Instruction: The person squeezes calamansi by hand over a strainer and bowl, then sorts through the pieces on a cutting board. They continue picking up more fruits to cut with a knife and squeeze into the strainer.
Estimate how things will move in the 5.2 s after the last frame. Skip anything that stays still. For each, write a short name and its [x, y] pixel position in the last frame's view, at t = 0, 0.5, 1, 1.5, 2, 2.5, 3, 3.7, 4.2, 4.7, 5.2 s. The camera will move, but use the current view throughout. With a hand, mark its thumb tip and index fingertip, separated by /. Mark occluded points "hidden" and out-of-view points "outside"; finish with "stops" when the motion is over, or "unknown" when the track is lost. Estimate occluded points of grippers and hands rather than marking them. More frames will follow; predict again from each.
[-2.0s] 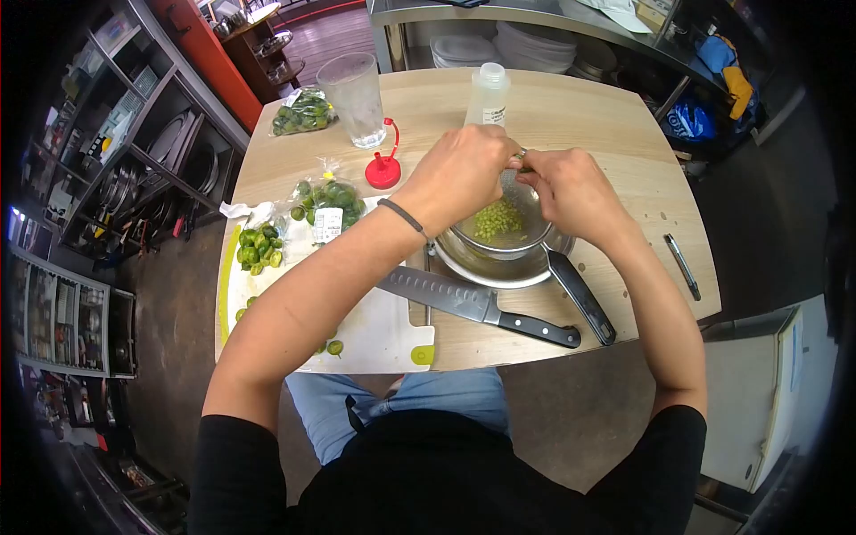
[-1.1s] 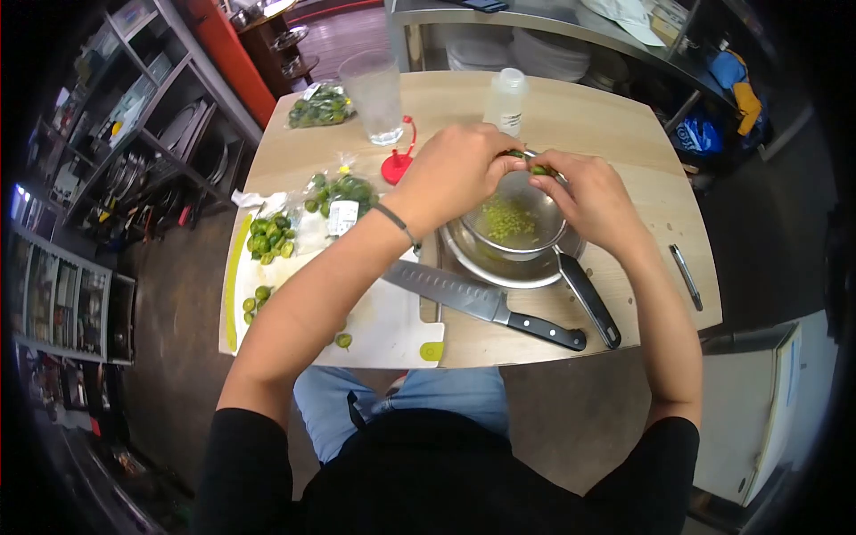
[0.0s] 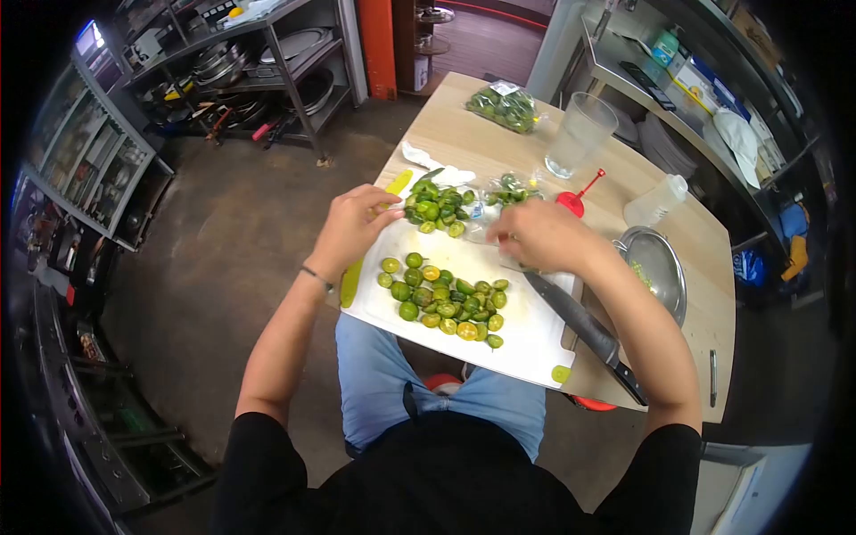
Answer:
green calamansi piece: hidden hidden [477, 270] [468, 269] [512, 233] [651, 255] [658, 267] [673, 262] [705, 254] [684, 271] hidden
green calamansi piece: hidden [505, 279] [508, 282] [511, 285] [552, 265] [664, 269] [668, 271] [676, 270] [675, 272] [682, 277] [674, 281]
left hand: [400, 210]/[396, 197] [467, 294]/[474, 277] [473, 268]/[485, 257] [458, 272]/[478, 261] [507, 249]/[529, 220] [648, 267]/[659, 248] [652, 267]/[648, 262] [663, 255]/[670, 256] [697, 248]/[702, 248] [671, 260]/[683, 262] [653, 265]/[666, 268]
right hand: [505, 244]/[493, 233] [510, 285]/[509, 276] [521, 284]/[513, 279] [519, 281]/[518, 280] [558, 277]/[555, 255] [669, 272]/[668, 266] [676, 275]/[675, 272] [677, 277]/[679, 275] [678, 280]/[680, 275] stops

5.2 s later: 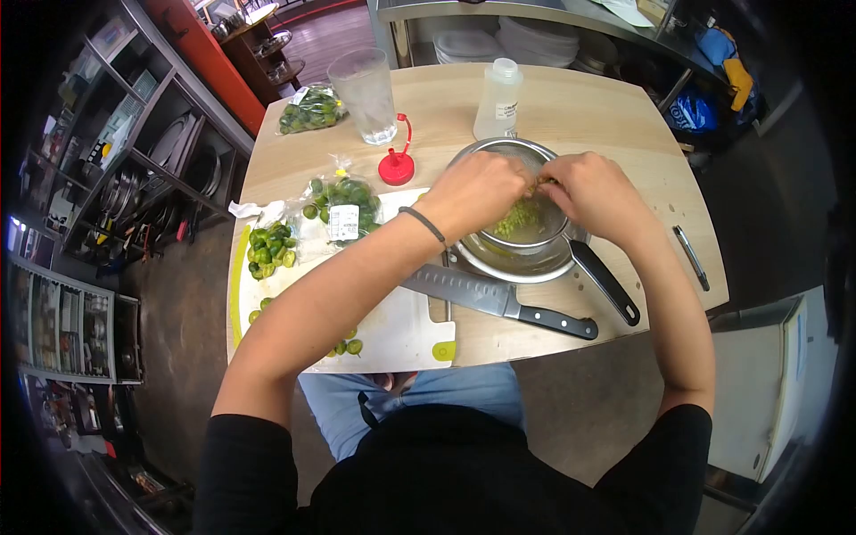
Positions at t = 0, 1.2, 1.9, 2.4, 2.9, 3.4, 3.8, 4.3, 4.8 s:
green calamansi piece: [543, 183] [259, 244] hidden hidden hidden hidden hidden hidden hidden
green calamansi piece: hidden hidden hidden hidden [360, 274] [521, 186] [516, 179] [515, 184] [514, 188]
green calamansi piece: hidden hidden hidden hidden [266, 298] [263, 286] [288, 313] [295, 320] [291, 322]
left hand: [502, 180]/[524, 173] [249, 255]/[245, 236] [250, 266]/[244, 252] [238, 269]/[231, 255] [270, 301]/[266, 290] [267, 291]/[265, 272] [292, 316]/[289, 299] [299, 325]/[295, 308] [297, 326]/[293, 307]
right hand: [550, 183]/[552, 176] [264, 249]/[260, 236] [342, 302]/[325, 287] [379, 301]/[364, 294] [374, 278]/[351, 266] [528, 191]/[519, 180] [518, 177]/[516, 171] [545, 148]/[540, 139] [513, 172]/[518, 160]

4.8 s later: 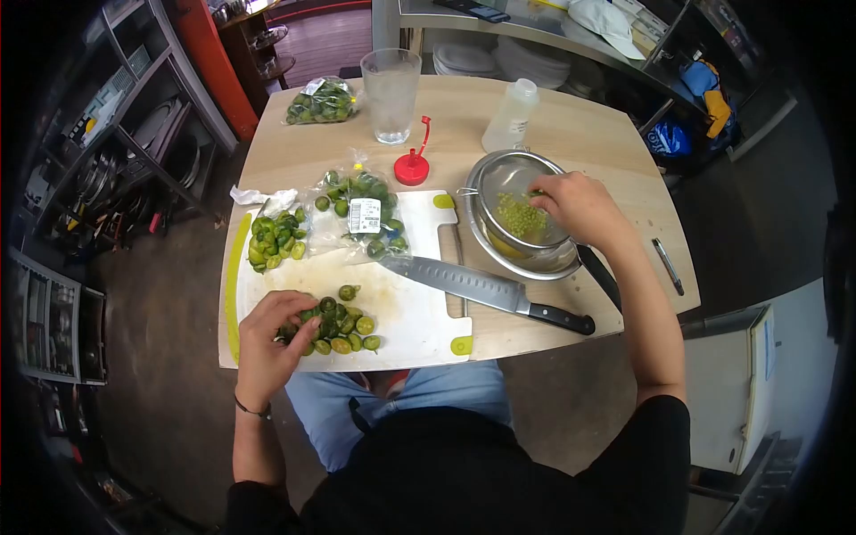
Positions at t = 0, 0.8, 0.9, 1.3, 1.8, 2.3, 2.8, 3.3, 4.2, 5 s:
green calamansi piece: [535, 195] [262, 221] hidden hidden hidden hidden hidden hidden hidden hidden
green calamansi piece: [309, 316] [301, 316] [293, 301] [422, 202] [551, 182] [542, 185] [551, 166] [554, 167] [553, 163] hidden
left hand: [314, 320]/[312, 299] [307, 328]/[306, 305] [300, 317]/[296, 293] [425, 199]/[416, 183] [534, 185]/[537, 177] [522, 190]/[520, 187] [528, 173]/[532, 161] [527, 166]/[528, 161] [527, 166]/[534, 161] [512, 155]/[504, 147]
right hand: [537, 181]/[539, 172] [269, 225]/[268, 212] [271, 237]/[264, 220] [432, 224]/[425, 190] [552, 186]/[544, 188] [548, 191]/[549, 191] [563, 174]/[553, 164] [563, 174]/[564, 172] [565, 171]/[563, 172] [559, 178]/[560, 174]

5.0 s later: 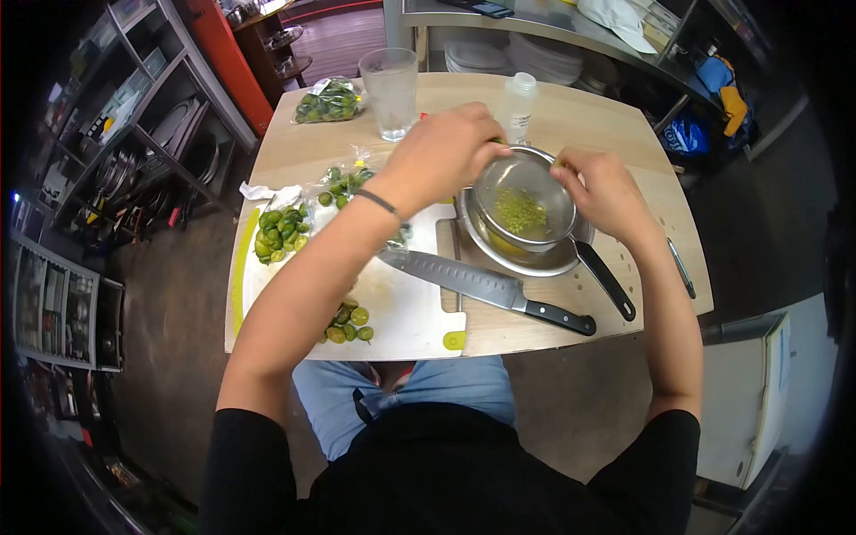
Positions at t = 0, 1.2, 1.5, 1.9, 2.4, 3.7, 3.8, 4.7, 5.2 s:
left hand: [502, 147]/[495, 140] [222, 242]/[226, 238] [208, 288]/[209, 282] [183, 297]/[187, 293] [172, 296]/[186, 301] [176, 297]/[190, 305] [180, 297]/[192, 304] [305, 311]/[299, 297] [335, 297]/[333, 283]
right hand: [554, 171]/[557, 168] [482, 408]/[476, 373] [692, 331]/[672, 309] [675, 274]/[660, 262] [660, 281]/[659, 269] [656, 283]/[656, 272] [658, 282]/[657, 270] [348, 323]/[338, 297] [360, 296]/[355, 280]

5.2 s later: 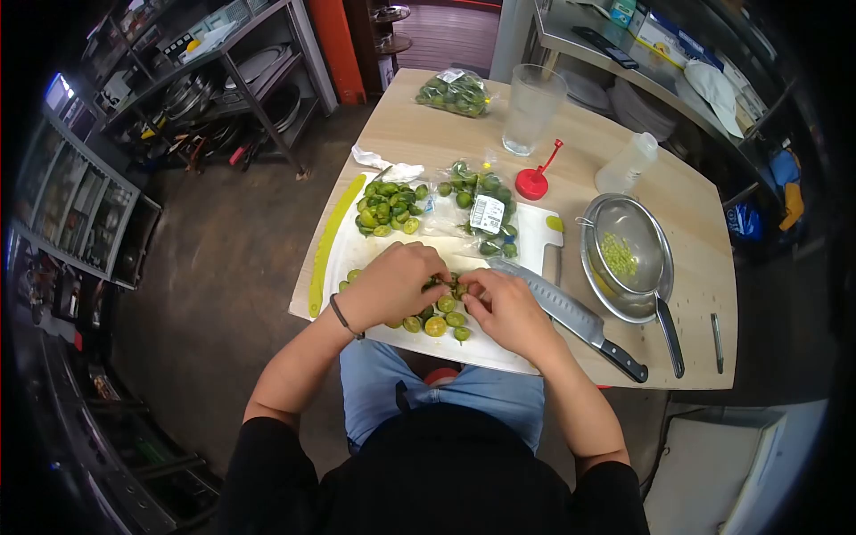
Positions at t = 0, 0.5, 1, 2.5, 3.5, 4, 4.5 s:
green calamansi piece: [436, 282] [434, 280] [491, 253] [637, 232] [648, 221] [655, 218] [657, 218]
green calamansi piece: hidden [480, 310] [501, 301] [650, 237] [657, 235] [657, 230] [663, 227]
left hand: [442, 290]/[443, 276] [432, 289]/[438, 273] [487, 267]/[502, 246] [627, 235]/[621, 228] [640, 223]/[638, 215] [639, 222]/[641, 220] [640, 214]/[648, 214]
right hand: [467, 296]/[465, 279] [492, 314]/[492, 307] [505, 310]/[506, 290] [654, 241]/[652, 238] [655, 241]/[655, 230] [656, 235]/[655, 233] [668, 230]/[659, 224]

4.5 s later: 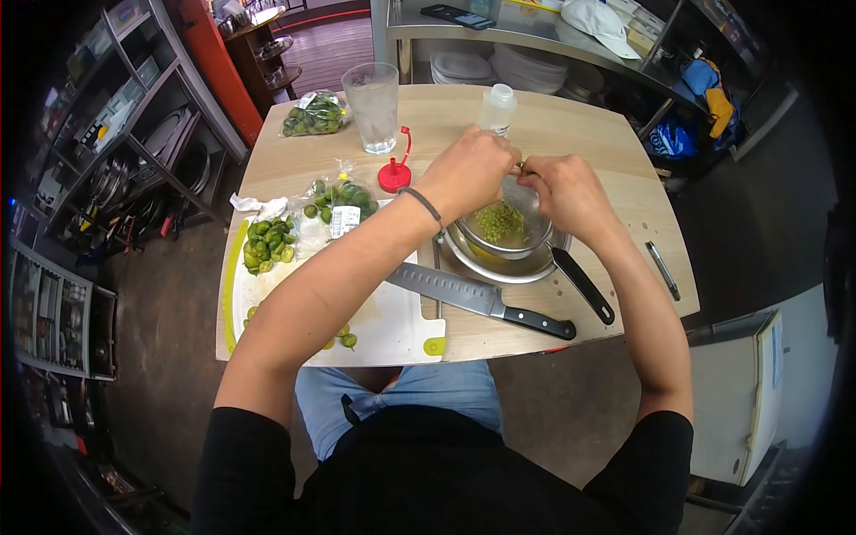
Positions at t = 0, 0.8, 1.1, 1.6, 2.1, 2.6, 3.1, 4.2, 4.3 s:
green calamansi piece: [516, 166] [517, 147] [511, 124] [371, 167] [263, 219] [243, 286] [230, 289] [414, 195] [487, 182]
green calamansi piece: [526, 173] [536, 177] [537, 175] [516, 169] [531, 199] [434, 123] [432, 175] [529, 173] [526, 179]
left hand: [495, 169]/[505, 165] [511, 156]/[502, 145] [501, 142]/[493, 131] [435, 113]/[437, 109] [260, 229]/[261, 222] [251, 286]/[245, 275] [234, 285]/[234, 286] [401, 201]/[405, 188] [468, 187]/[478, 180]
right hand: [533, 174]/[522, 171] [534, 183]/[537, 177] [534, 180]/[533, 169] [510, 176]/[510, 166] [526, 202]/[521, 193] [430, 130]/[429, 136] [428, 175]/[430, 185] [524, 180]/[527, 174] [526, 183]/[528, 179]

